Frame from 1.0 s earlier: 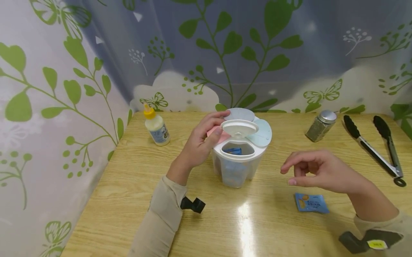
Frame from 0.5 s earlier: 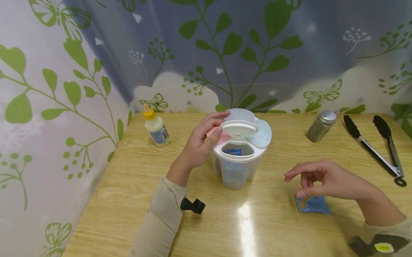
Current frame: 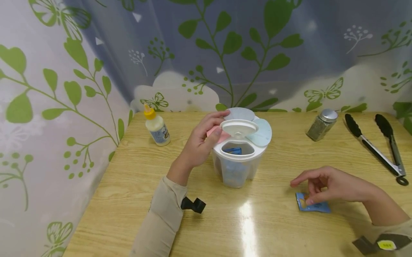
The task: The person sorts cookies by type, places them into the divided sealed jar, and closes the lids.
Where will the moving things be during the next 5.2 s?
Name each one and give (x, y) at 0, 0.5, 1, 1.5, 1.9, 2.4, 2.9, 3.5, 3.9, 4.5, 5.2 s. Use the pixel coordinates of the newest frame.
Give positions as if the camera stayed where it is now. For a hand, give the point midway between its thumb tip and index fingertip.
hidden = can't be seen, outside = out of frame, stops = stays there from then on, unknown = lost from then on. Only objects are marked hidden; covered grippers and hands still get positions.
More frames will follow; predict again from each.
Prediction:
blue cookie packet: (313, 203) (314, 203) (317, 201) (310, 197) (303, 193) (296, 185) (277, 160) (248, 143) (245, 135) (242, 140) (241, 143)
right hand: (296, 189) (298, 196) (299, 191) (301, 187) (297, 182) (292, 174) (278, 150) (255, 132) (253, 128) (253, 132) (252, 136)

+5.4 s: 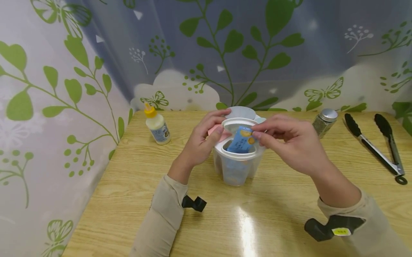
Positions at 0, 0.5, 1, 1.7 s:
white petal-shaped jar lid flap: (238, 126) (238, 126) (238, 144) (239, 145)

